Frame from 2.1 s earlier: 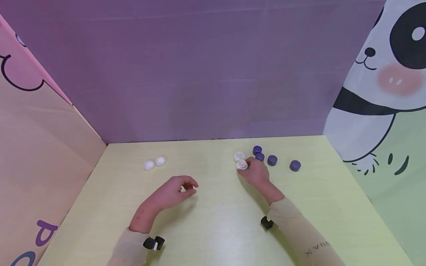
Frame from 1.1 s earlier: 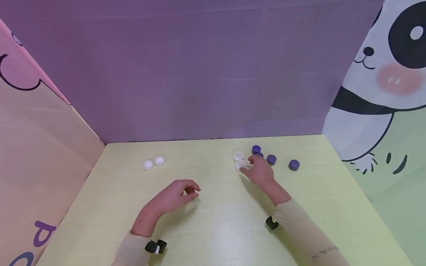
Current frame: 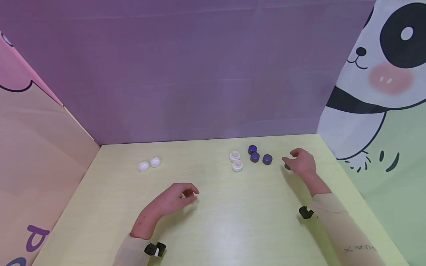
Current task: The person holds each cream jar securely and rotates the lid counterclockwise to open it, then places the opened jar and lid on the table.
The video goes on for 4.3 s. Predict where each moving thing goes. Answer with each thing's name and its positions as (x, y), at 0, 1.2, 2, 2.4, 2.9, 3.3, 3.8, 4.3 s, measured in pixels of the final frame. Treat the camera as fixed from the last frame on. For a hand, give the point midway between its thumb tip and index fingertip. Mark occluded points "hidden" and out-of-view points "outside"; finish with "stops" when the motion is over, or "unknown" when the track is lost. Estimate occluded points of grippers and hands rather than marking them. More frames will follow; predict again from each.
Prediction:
small purple cream jar: (288, 166) (290, 165) (272, 176) (257, 182) (246, 190) (237, 193) (228, 198) (222, 202)
purple jar lid: hidden (290, 162) (272, 173) (257, 179) (244, 187) (234, 191) (225, 196) (216, 202)
left hand: (192, 194) (199, 198) (203, 199) (203, 200) (204, 199) (205, 197) (208, 199) (211, 202)
right hand: (280, 155) (282, 164) (264, 175) (249, 181) (236, 189) (228, 192) (219, 199) (213, 202)

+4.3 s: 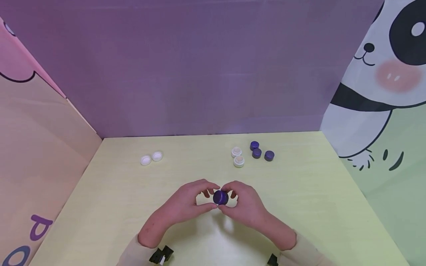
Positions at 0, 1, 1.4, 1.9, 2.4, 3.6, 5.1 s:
left hand: (213, 198) (210, 195) (211, 191) (213, 192) (210, 189) (208, 194) (208, 196)

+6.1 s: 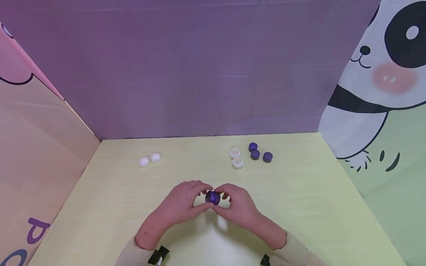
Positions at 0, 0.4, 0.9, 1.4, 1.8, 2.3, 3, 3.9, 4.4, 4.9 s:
small purple cream jar: (216, 198) (216, 199) (214, 199) (214, 199) (215, 199) (215, 200) (219, 199) (221, 200) (223, 198) (225, 199)
purple jar lid: (210, 197) (209, 198) (207, 198) (203, 198) (200, 197) (185, 190) (153, 179) (134, 171) (132, 165) (134, 166)
left hand: (207, 196) (206, 198) (206, 199) (200, 198) (193, 202) (182, 190) (153, 181) (135, 171) (132, 166) (134, 166)
right hand: (207, 198) (207, 198) (206, 199) (208, 199) (208, 199) (207, 199) (212, 199) (214, 200) (216, 198) (218, 198)

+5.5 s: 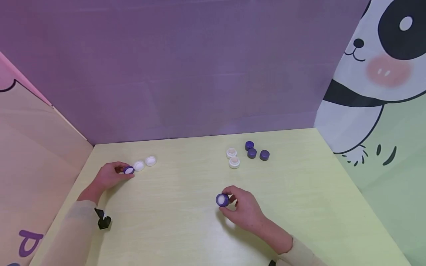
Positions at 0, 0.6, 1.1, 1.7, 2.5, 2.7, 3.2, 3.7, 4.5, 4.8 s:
small purple cream jar: (222, 200) (231, 188) (244, 175) (246, 167) stops
left hand: (129, 170) (126, 170) (135, 173) (149, 186) (166, 194) (173, 198) (182, 200) (188, 200) (193, 200) (193, 201)
right hand: (216, 200) (224, 188) (236, 175) (240, 167) (238, 166) (238, 166) (248, 159) (261, 153) stops

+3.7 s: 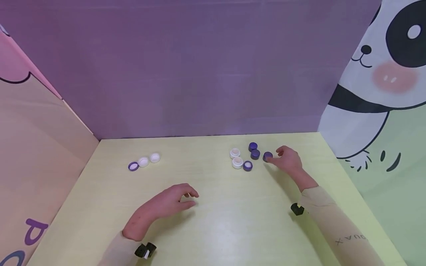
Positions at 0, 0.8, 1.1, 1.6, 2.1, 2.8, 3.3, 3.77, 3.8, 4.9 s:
small purple cream jar with lid: (268, 157) (268, 156) (270, 155) (268, 155) (255, 167) (236, 183) (226, 188) (220, 191) stops
left hand: (191, 198) (196, 198) (196, 199) (197, 199) (200, 196) (207, 188) (212, 186) (212, 191) stops
right hand: (265, 155) (261, 158) (263, 157) (260, 156) (247, 168) (228, 184) (219, 189) (213, 192) stops

